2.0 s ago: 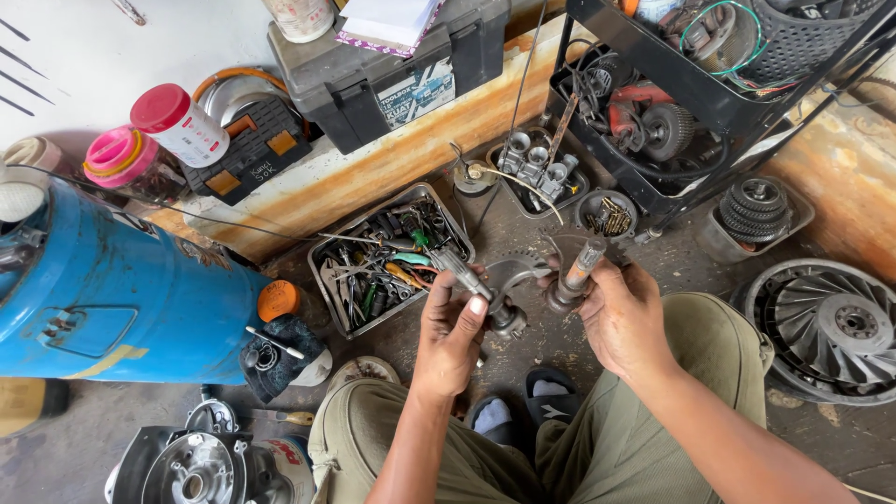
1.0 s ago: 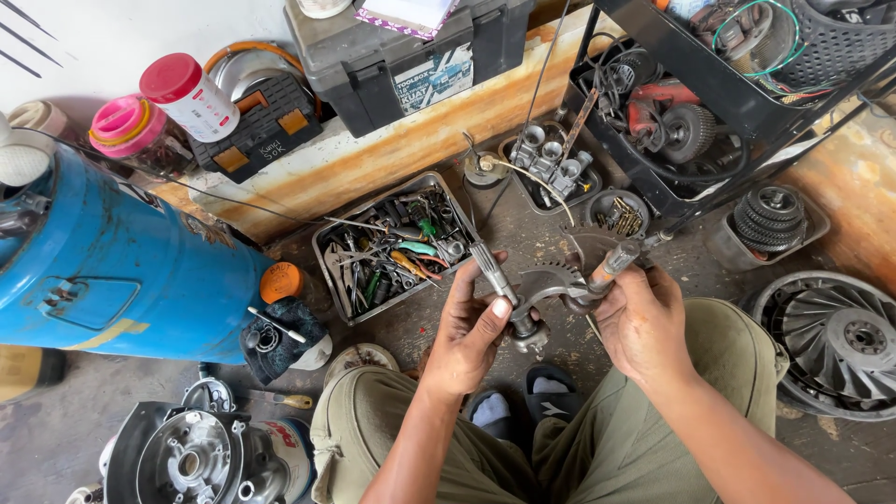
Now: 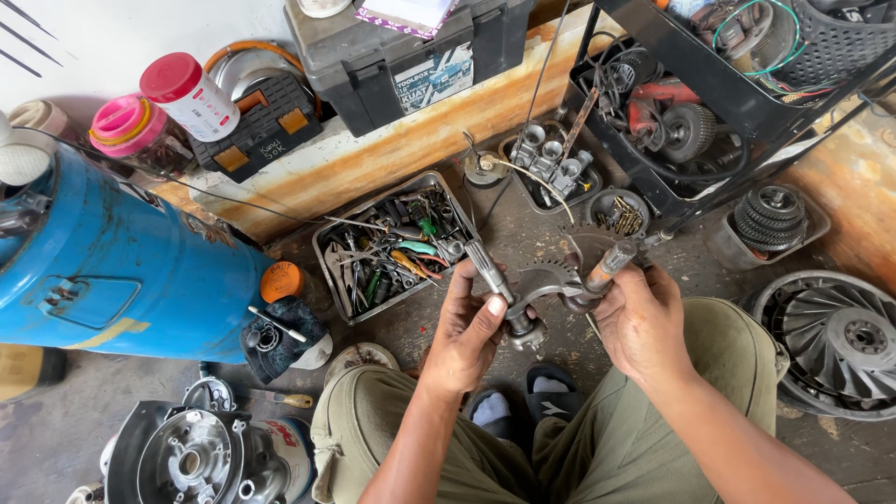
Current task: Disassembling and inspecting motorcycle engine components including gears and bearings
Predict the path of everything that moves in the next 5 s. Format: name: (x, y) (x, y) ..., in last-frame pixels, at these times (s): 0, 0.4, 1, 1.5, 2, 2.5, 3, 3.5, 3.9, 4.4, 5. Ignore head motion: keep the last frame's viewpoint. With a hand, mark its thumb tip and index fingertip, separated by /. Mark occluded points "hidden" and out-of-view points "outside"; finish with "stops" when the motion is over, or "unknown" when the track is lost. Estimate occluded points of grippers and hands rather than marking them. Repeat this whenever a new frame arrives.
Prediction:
grey toothed quadrant gear with splined shaft: (515, 291) (504, 278) (477, 290) (464, 277) (438, 297) (398, 404) (351, 460) (336, 499) stops
dark quadrant gear with rusty shaft: (596, 270) (609, 258) (574, 252) (551, 250) hidden hidden hidden hidden hidden hidden hidden
left hand: (496, 300)/(497, 265) (494, 284)/(496, 258) (474, 285)/(480, 282) (462, 279)/(467, 278) (446, 315)/(436, 294) (414, 423)/(390, 394) (359, 486)/(331, 479) outside/(323, 491) outside/(334, 489) outside/(343, 479) outside/(346, 484)
right hand: (611, 252)/(603, 271) (624, 238)/(608, 245) (578, 248)/(582, 241) (554, 243)/(566, 235) (508, 216)/(507, 219) (429, 415)/(409, 393) (374, 433)/(379, 417) (359, 472)/(359, 453) (365, 465)/(365, 448) (364, 459)/(362, 444) (365, 457)/(367, 440)

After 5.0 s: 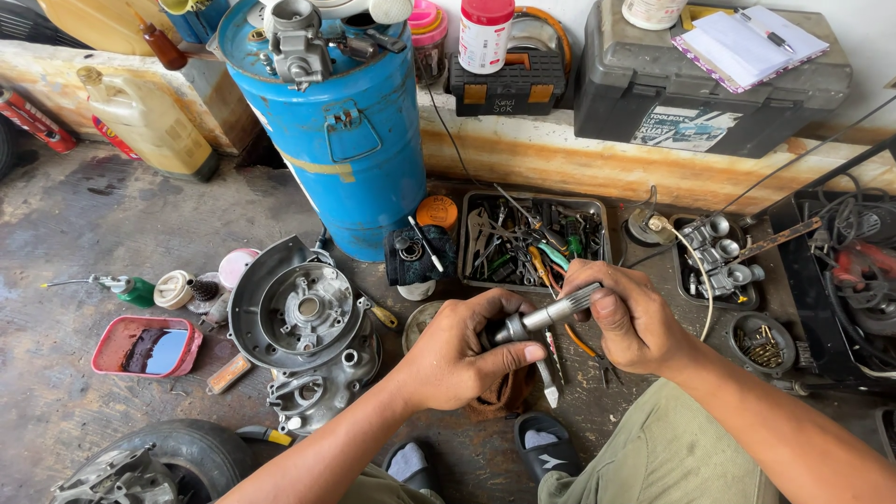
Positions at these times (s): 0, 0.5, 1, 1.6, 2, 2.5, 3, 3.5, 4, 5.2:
grey toothed quadrant gear with splined shaft: (525, 325) (525, 324) (525, 323) (525, 320) (524, 313) (538, 297) (519, 290) (476, 269) (405, 276) (50, 386)
left hand: (536, 355)/(530, 328) (537, 355)/(531, 326) (534, 350)/(531, 318) (533, 348)/(531, 317) (530, 343)/(524, 305) (541, 333)/(529, 306) (516, 321)/(510, 303) (476, 308)/(459, 282) (415, 314)/(408, 294) (78, 402)/(79, 373)
right hand: (596, 303)/(567, 305) (594, 300)/(566, 303) (592, 296)/(565, 298) (595, 293)/(564, 298) (580, 297)/(560, 287) (566, 299)/(542, 280) (550, 318)/(540, 290) (541, 316)/(538, 290) (522, 314)/(520, 297) (332, 313)/(371, 296)

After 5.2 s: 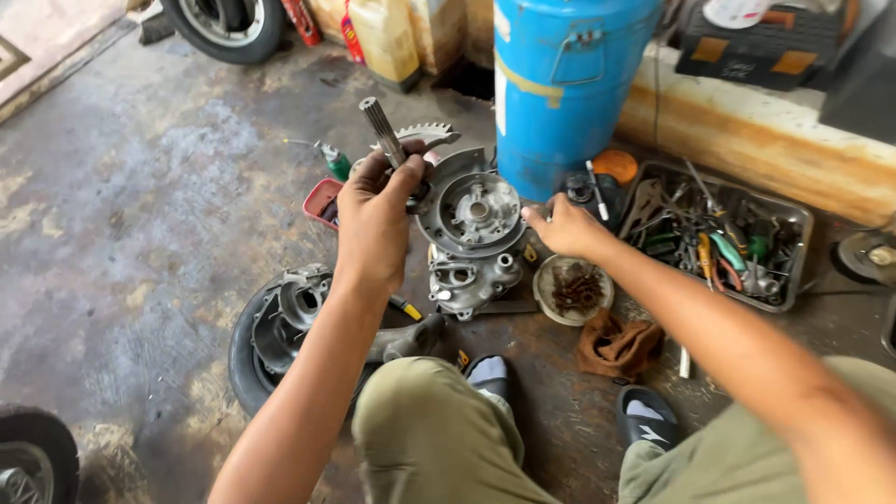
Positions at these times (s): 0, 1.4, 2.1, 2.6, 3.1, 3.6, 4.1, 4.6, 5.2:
grey toothed quadrant gear with splined shaft: (406, 148) (377, 236) (222, 314) (158, 459) (181, 503) (206, 419) (205, 399) (211, 370) (220, 360)
aluminium crankcase half with round housing: (473, 224) (482, 220) (459, 190) (306, 330) (277, 384) (292, 350) (286, 345) (294, 336) (297, 335)
left hand: (420, 166)/(419, 149) (384, 245)/(381, 233) (238, 329)/(235, 308) (179, 454)/(175, 451) (200, 468)/(212, 478) (238, 392)/(234, 401) (231, 381)/(228, 384) (237, 358)/(232, 359) (245, 353)/(239, 353)
right hand: (527, 213)/(555, 215) (513, 215)/(525, 227) (502, 196)/(514, 178) (341, 316)/(346, 280) (306, 383)/(319, 357) (312, 374)/(334, 354) (295, 387)/(321, 359) (293, 387)/(318, 359) (296, 389)/(329, 361)

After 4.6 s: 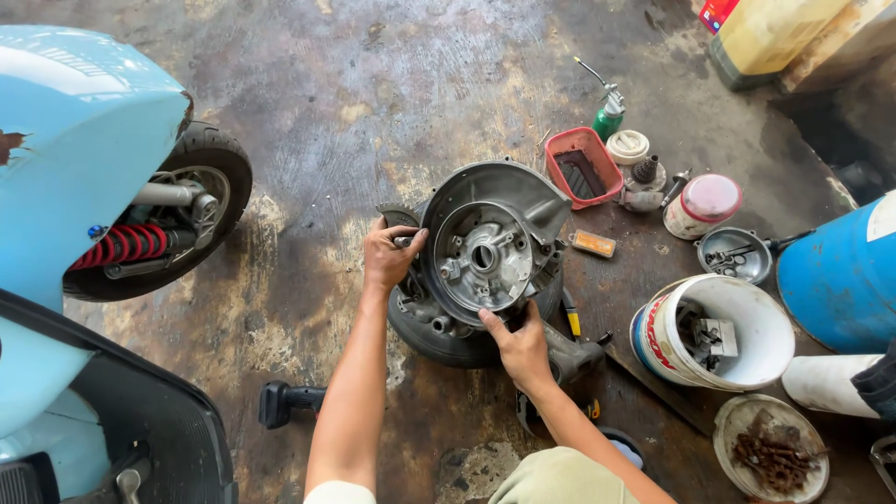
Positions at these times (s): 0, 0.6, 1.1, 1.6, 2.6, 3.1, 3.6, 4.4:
grey toothed quadrant gear with splined shaft: (400, 225) (405, 220) (405, 224) (401, 230) (594, 323) (707, 339) (687, 321) (659, 308)
aluminium crankcase half with round housing: (486, 255) (483, 253) (481, 255) (477, 264) (499, 241) stops
left hand: (426, 233)/(421, 229) (426, 230)/(421, 226) (428, 232)/(420, 230) (427, 234)/(419, 242) (619, 329)/(619, 307) (716, 355)/(695, 291) (703, 338)/(666, 283) (673, 322)/(643, 282)
right hand: (475, 311)/(503, 298) (471, 312)/(504, 305) (467, 306)/(511, 298) (469, 306)/(507, 291) (687, 287)/(687, 307) (744, 339)/(738, 323) (793, 309)/(778, 300) (723, 345)/(707, 335)

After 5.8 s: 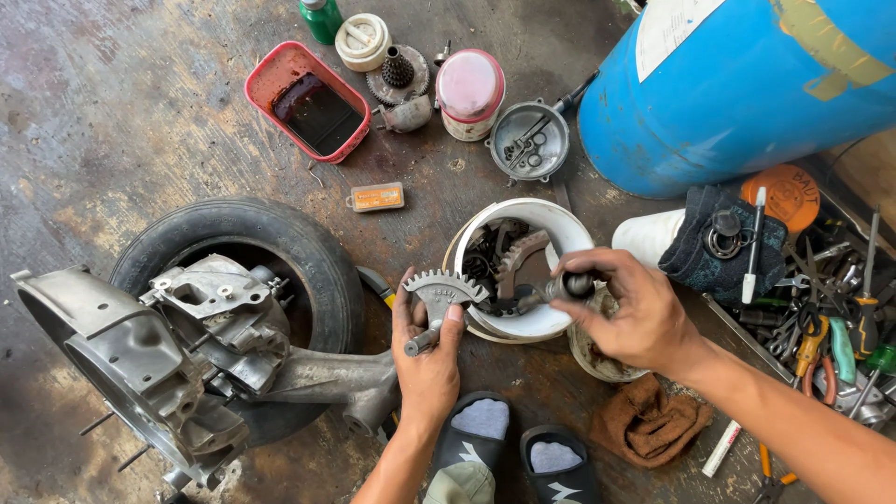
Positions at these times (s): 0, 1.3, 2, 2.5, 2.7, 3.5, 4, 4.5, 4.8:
grey toothed quadrant gear with splined shaft: (438, 302) (447, 305) (444, 302) (445, 302) (447, 302) (457, 310) (456, 311) (423, 300) (428, 302)
worn brownish quadrant gear with shaft: (543, 277) (553, 262) (548, 262) (549, 261) (553, 264) (565, 297) (566, 295) (587, 249) (551, 251)
left hand: (454, 316)/(413, 272) (463, 317)/(424, 272) (461, 315)/(422, 271) (461, 316)/(423, 274) (463, 316)/(423, 273) (474, 324)/(431, 273) (474, 325)/(430, 273) (440, 312)/(397, 270) (446, 312)/(402, 270)
right hand: (562, 309)/(578, 256) (591, 246)/(569, 239) (589, 246)/(573, 243) (590, 247)/(572, 245) (594, 250)/(569, 245) (593, 261)/(559, 257) (591, 262)/(556, 255) (608, 223)/(597, 199) (556, 260)/(557, 224)

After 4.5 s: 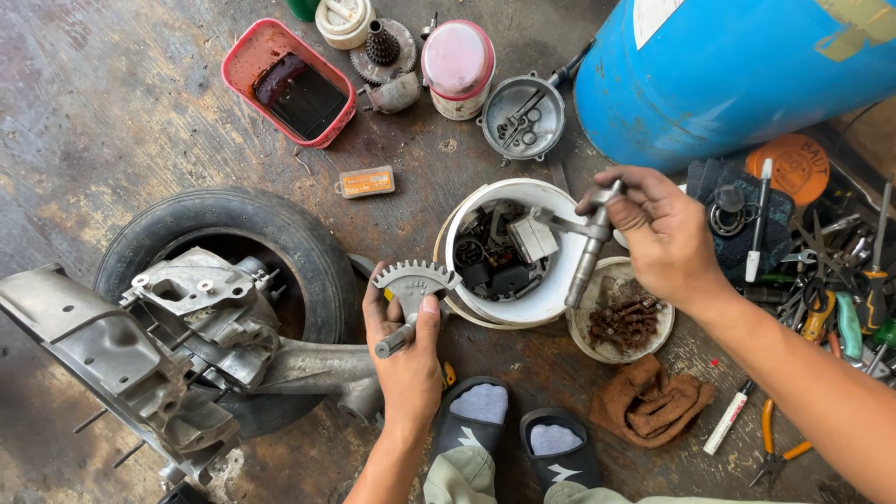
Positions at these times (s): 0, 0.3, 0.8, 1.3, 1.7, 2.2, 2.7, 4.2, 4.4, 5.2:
grey toothed quadrant gear with splined shaft: (412, 294) (417, 295) (419, 291) (423, 289) (423, 284) (434, 203) (449, 212) stops
worn brownish quadrant gear with shaft: (582, 235) (545, 237) (530, 248) (535, 230) (527, 224) (489, 249) hidden hidden hidden hidden
left hand: (429, 307)/(384, 264) (437, 305)/(391, 263) (437, 301)/(392, 260) (440, 296)/(398, 264) (441, 290)/(397, 260) (460, 202)/(398, 187) (472, 202)/(408, 186) (462, 200)/(392, 178) stops
right hand: (605, 208)/(593, 182) (551, 247)/(551, 209) (545, 279)/(539, 261) (555, 257)/(553, 244) (546, 245)/(539, 223) (506, 282)/(496, 272) (524, 241)/(510, 235) (537, 246)/(510, 241) (515, 244)/(512, 241) (511, 242)/(510, 228)

